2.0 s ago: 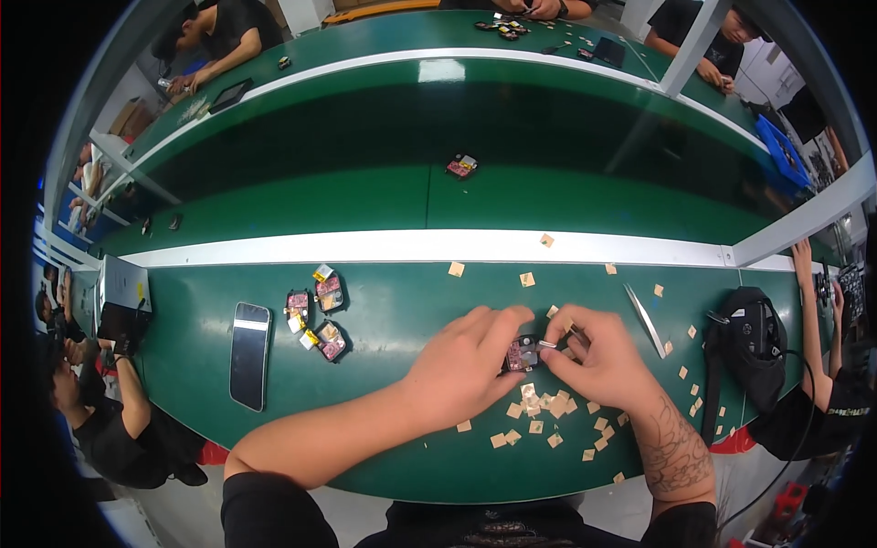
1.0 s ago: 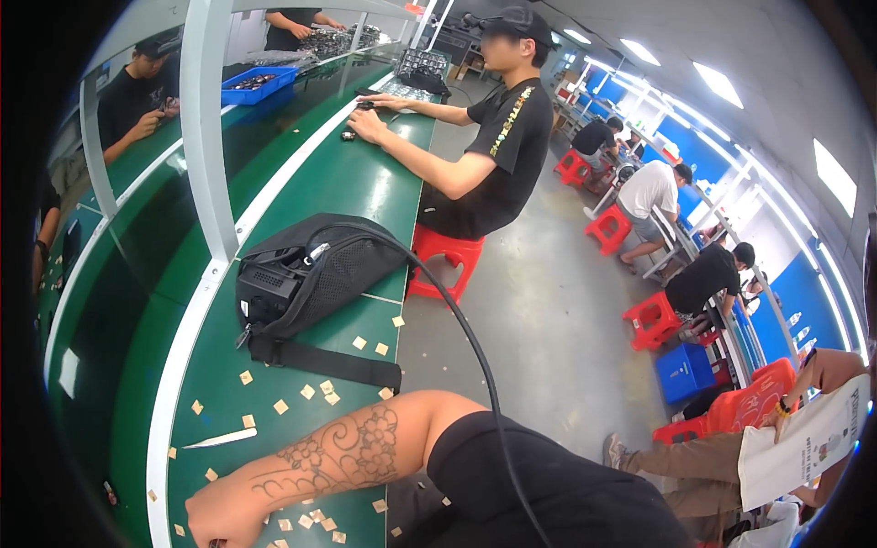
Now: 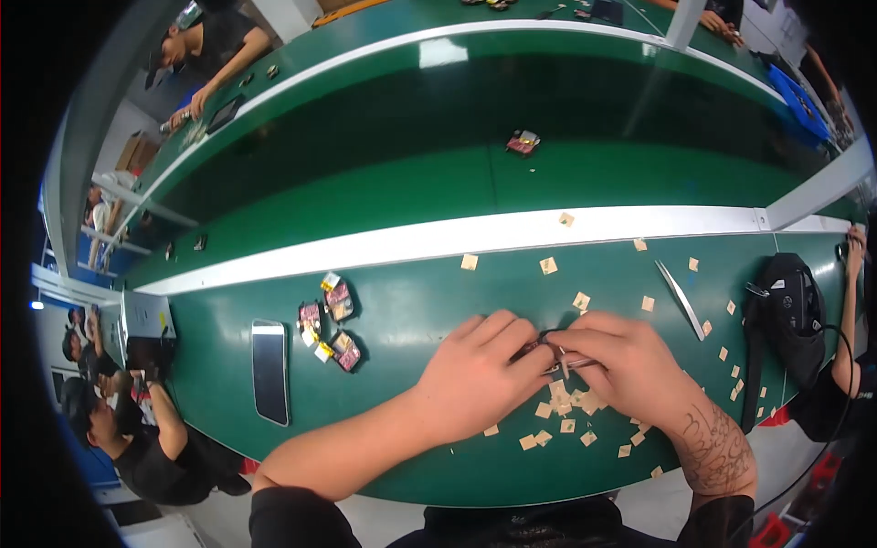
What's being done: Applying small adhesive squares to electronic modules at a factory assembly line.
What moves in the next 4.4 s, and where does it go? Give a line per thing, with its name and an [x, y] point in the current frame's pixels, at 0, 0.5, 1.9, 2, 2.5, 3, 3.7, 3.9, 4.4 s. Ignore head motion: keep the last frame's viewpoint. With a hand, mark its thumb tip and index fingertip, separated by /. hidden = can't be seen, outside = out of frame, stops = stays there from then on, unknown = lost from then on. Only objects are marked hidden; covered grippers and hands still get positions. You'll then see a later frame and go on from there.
black electronic module with red circuit board: [540, 351] [543, 351] [534, 341] [535, 339] [551, 338] [552, 334] [425, 151] stops
black electronic module with red circuit board: [338, 299] [338, 299] [338, 299] [338, 299] [338, 299] [338, 299] [338, 299] [339, 293] [528, 309]
metal tweezers: [575, 363] [591, 348] [601, 328] [596, 338] [605, 330] hidden hidden hidden hidden
small tan adhesive backing square: hidden hidden hidden hidden [586, 313] [594, 299] [604, 280] [601, 210] hidden
left hand: [536, 380]/[543, 352] [540, 374]/[541, 343] [539, 375]/[547, 350] [538, 372]/[551, 347] [537, 343]/[549, 318] [538, 335]/[545, 314] [346, 236]/[333, 198] [346, 313]/[344, 257] [520, 343]/[537, 274]
right hand: [569, 365]/[550, 342] [573, 353]/[558, 331] [578, 331]/[575, 317] [575, 342]/[572, 326] [566, 346]/[571, 339] [555, 341]/[565, 333] [607, 286]/[598, 293] [598, 288]/[588, 297] [602, 301]/[578, 283]

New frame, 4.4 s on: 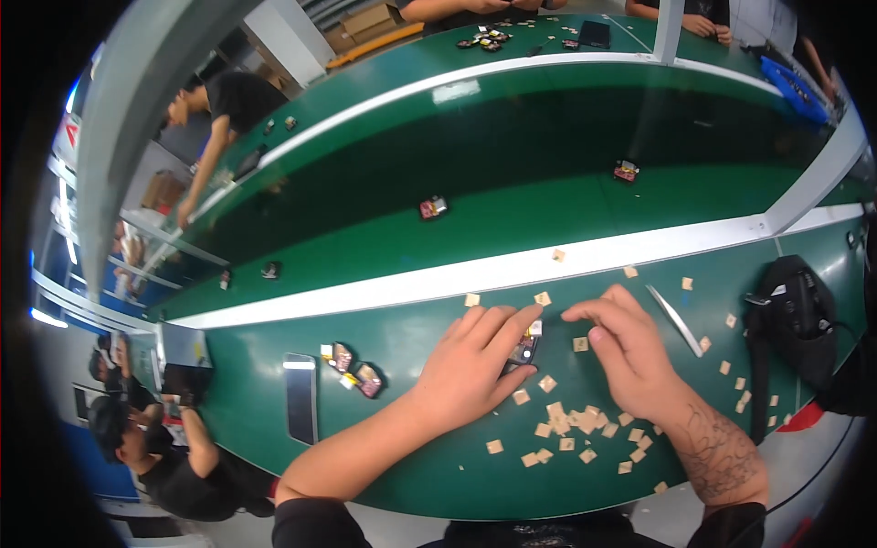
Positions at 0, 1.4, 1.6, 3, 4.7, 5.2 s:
black electronic module with red circuit board: [525, 342] [532, 358] [551, 362] hidden hidden hidden
metal tweezers: hidden hidden [586, 360] [592, 406] hidden hidden
small tan adhesive backing square: hidden hidden hidden [569, 408] [585, 373] [578, 376]
left hand: [524, 373]/[534, 311] [550, 387]/[559, 315] [549, 387]/[555, 312] [550, 411]/[571, 330] [538, 406]/[546, 378] [544, 405]/[548, 380]
right hand: [594, 331]/[570, 317] [597, 373]/[588, 362] [591, 364]/[585, 356] [574, 413]/[562, 402] [567, 390]/[562, 370] [573, 387]/[565, 368]

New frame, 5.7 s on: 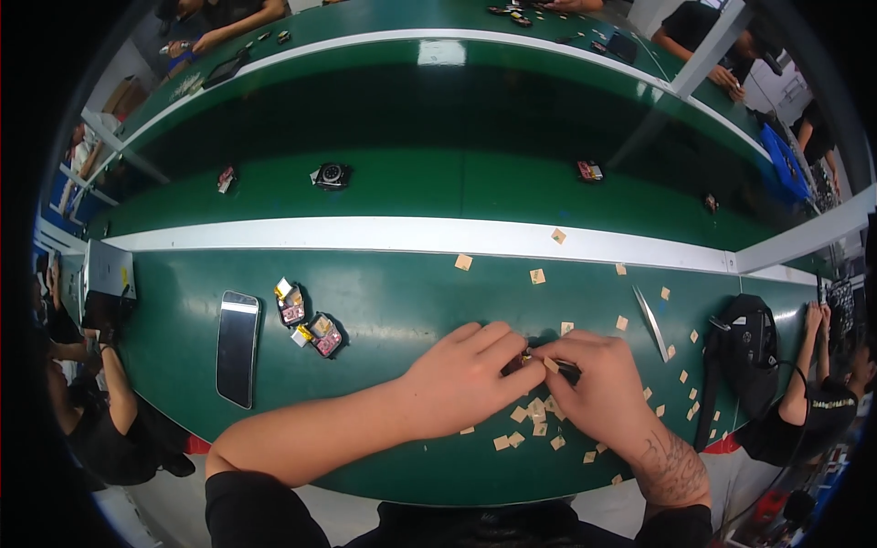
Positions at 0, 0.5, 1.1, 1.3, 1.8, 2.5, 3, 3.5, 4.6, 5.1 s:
black electronic module with red circuit board: [521, 362] [569, 369] [624, 388] [615, 387] [585, 370] [535, 367] [505, 365] [567, 365] [643, 185] [643, 185]
black electronic module with red circuit board: [332, 175] [332, 175] [332, 175] [332, 175] [332, 175] [332, 175] [332, 175] [332, 175] [432, 179] [465, 188]
small tan adhesive backing square: [551, 364] [548, 343] [552, 332] [548, 337] [558, 329] [557, 339] [552, 342] [547, 335] hidden hidden
left hand: [511, 388]/[521, 374] [504, 387]/[524, 367] [512, 381]/[528, 345] [510, 385]/[528, 352] [507, 377]/[507, 333] [516, 365]/[541, 329] [512, 364]/[533, 339] [514, 354]/[528, 334] [444, 195]/[453, 157] [468, 206]/[476, 173]
right hand: [545, 367]/[537, 356] [544, 360]/[544, 346] [537, 359]/[555, 359] [532, 363]/[553, 361] [538, 360]/[522, 339] [523, 373]/[515, 345] [520, 375]/[511, 346] [523, 362]/[518, 337] [586, 294]/[574, 284] [573, 315]/[560, 318]

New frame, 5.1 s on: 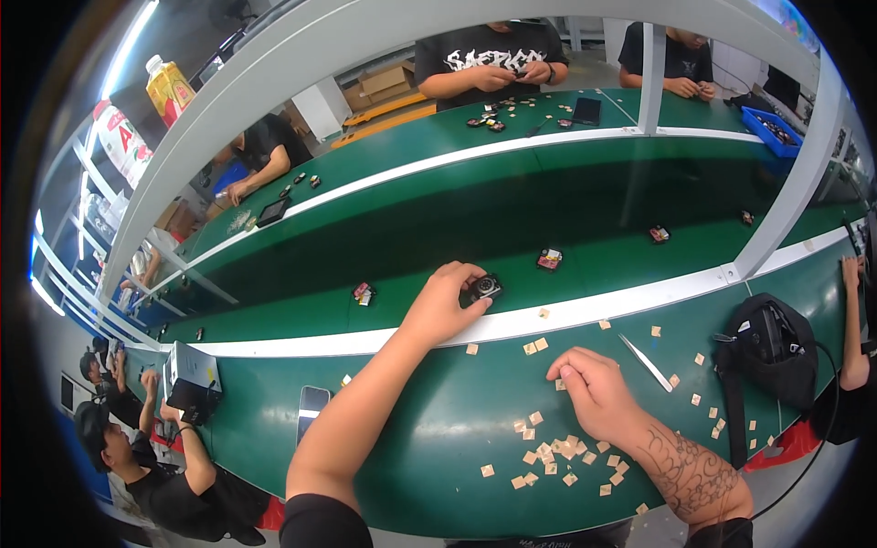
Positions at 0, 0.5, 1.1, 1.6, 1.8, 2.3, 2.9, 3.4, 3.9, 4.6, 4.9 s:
black electronic module with red circuit board: [484, 288] [514, 364] [513, 402] [503, 408] [501, 402] stops
metal tweezers: hidden hidden hidden [563, 406] [557, 414] [562, 413] [568, 411] [567, 409] [567, 406] [579, 399] [581, 396]
left hand: [480, 303]/[481, 277] [498, 358]/[521, 336] [501, 426]/[513, 381] [523, 433]/[530, 375] [528, 432]/[537, 381] [529, 435]/[537, 385] [524, 433]/[530, 389] [528, 435]/[536, 390] [526, 430]/[530, 389] [520, 433]/[538, 413] [519, 436]/[538, 413]
right hand: [564, 370]/[555, 375] [560, 379]/[545, 375] [551, 400]/[531, 387] [568, 411]/[556, 400] [571, 418]/[566, 410] [575, 424]/[565, 410] [571, 421]/[572, 411] [565, 415]/[562, 405] [561, 412]/[549, 397] [565, 409]/[554, 399] [567, 404]/[553, 394]

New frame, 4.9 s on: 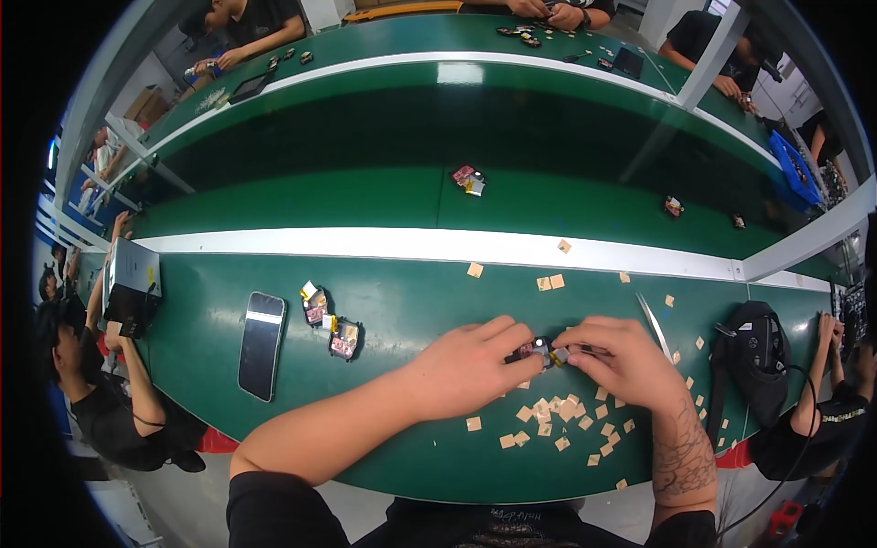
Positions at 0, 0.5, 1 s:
metal tweezers: [591, 352] [567, 355] [567, 357]

